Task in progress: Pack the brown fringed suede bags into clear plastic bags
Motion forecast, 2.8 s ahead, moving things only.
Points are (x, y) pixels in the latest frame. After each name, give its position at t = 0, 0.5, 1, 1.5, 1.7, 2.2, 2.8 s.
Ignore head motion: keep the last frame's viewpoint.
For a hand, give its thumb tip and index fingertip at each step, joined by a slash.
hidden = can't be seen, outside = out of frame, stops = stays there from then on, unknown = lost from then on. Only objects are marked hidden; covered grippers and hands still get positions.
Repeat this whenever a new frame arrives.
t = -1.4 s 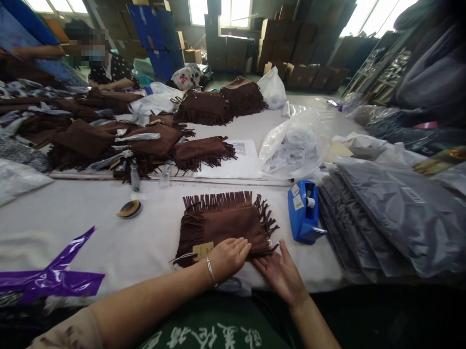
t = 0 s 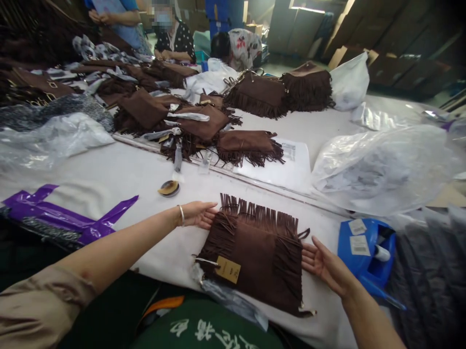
brown fringed suede bag: (253, 257) (253, 255) (255, 256) (259, 256) (247, 250) (258, 253) (258, 242)
left hand: (219, 205)/(221, 218) (253, 199)/(254, 215) (236, 280)/(257, 252) (220, 261)/(224, 259) (171, 195)/(171, 197) (174, 185)/(172, 189) (258, 178)/(257, 179)
right hand: (311, 239)/(298, 244) (274, 211)/(264, 216) (265, 291)/(253, 267) (236, 265)/(228, 246) (237, 265)/(228, 249) (232, 269)/(231, 246) (239, 250)/(233, 243)

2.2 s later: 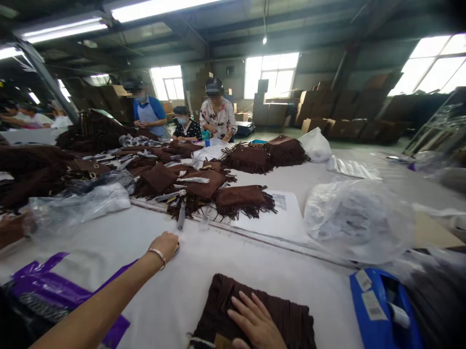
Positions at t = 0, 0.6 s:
brown fringed suede bag: (258, 320) (259, 306)
left hand: (178, 242)/(176, 247) (255, 229)/(255, 231)
right hand: (232, 347)/(230, 311) (239, 319)/(232, 309)

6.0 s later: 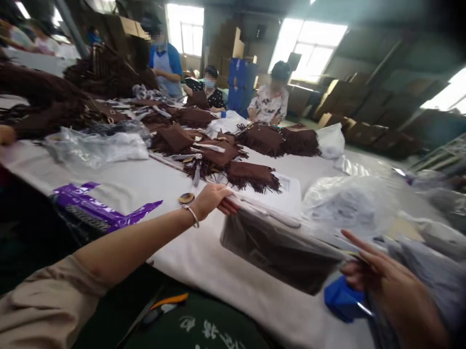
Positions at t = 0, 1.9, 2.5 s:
brown fringed suede bag: (277, 252) (259, 235) (259, 233)
clear plastic bag: (280, 242) (258, 245) (253, 251)
left hand: (234, 192)/(235, 199) (283, 290)/(284, 288) (202, 245)/(219, 240)
right hand: (369, 252)/(355, 237) (293, 323)/(295, 304) (301, 318)/(287, 286)

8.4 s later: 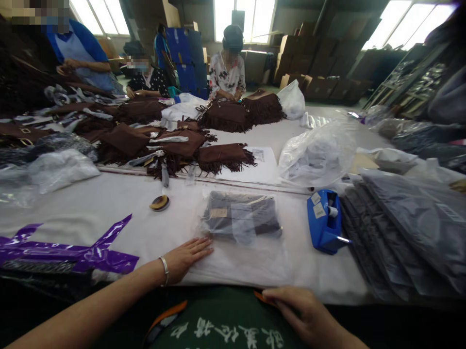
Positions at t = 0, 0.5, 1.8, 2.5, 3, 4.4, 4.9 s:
brown fringed suede bag: (242, 216) (242, 216) (242, 238) (242, 237) (241, 240) (236, 219) (239, 241)
clear plastic bag: (242, 233) (241, 234) (240, 240) (240, 239) (241, 242) (236, 217) (239, 241)
left hand: (188, 266)/(213, 251) (181, 256)/(205, 251) (234, 233)/(228, 233) stops
right hand: (279, 305)/(262, 295) (290, 267)/(272, 251) (362, 241)/(353, 238) (357, 234)/(356, 225) (329, 248)/(347, 236) (218, 235)/(219, 229) (214, 236)/(212, 230)

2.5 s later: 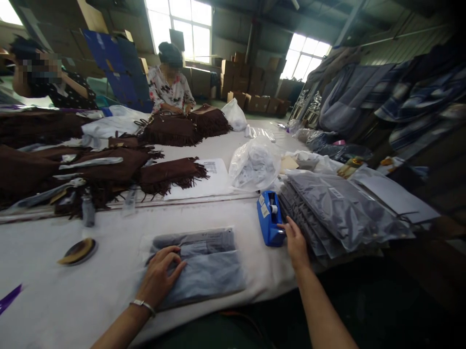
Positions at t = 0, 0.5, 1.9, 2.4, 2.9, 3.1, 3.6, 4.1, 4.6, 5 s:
brown fringed suede bag: (195, 265) (195, 268) (188, 246) (193, 270) (193, 266) (193, 266) (193, 266) (193, 266) (194, 266) (197, 264)
clear plastic bag: (195, 267) (195, 271) (188, 243) (192, 270) (193, 268) (193, 268) (193, 268) (193, 268) (193, 269) (197, 266)
strip of clear tape: (281, 227) (279, 242) hidden hidden (160, 259) (172, 271) (160, 284) (165, 274) (154, 271) (158, 271)
right hand: (289, 229)/(289, 221) (273, 248)/(284, 232) (167, 272)/(169, 264) (162, 275)/(160, 269) (179, 256)/(170, 259) (181, 268)/(172, 267) (185, 283)/(173, 266) (169, 281)/(171, 287) (159, 272)/(164, 275) (164, 261)/(169, 248)

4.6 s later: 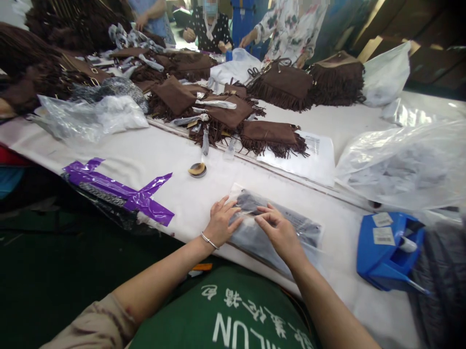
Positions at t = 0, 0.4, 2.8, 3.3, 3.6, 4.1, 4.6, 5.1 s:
brown fringed suede bag: (224, 111) (224, 111) (224, 111) (226, 109) (232, 105) (279, 205) (282, 220) (290, 233)
left hand: (240, 220)/(242, 210) (239, 218)/(242, 208) (224, 160)/(228, 158) (221, 99)/(217, 99) (239, 87)/(235, 90) (255, 220)/(259, 214) (246, 234)/(249, 228) (237, 198)/(229, 194)
right hand: (257, 219)/(256, 222) (253, 209)/(257, 200) unknown

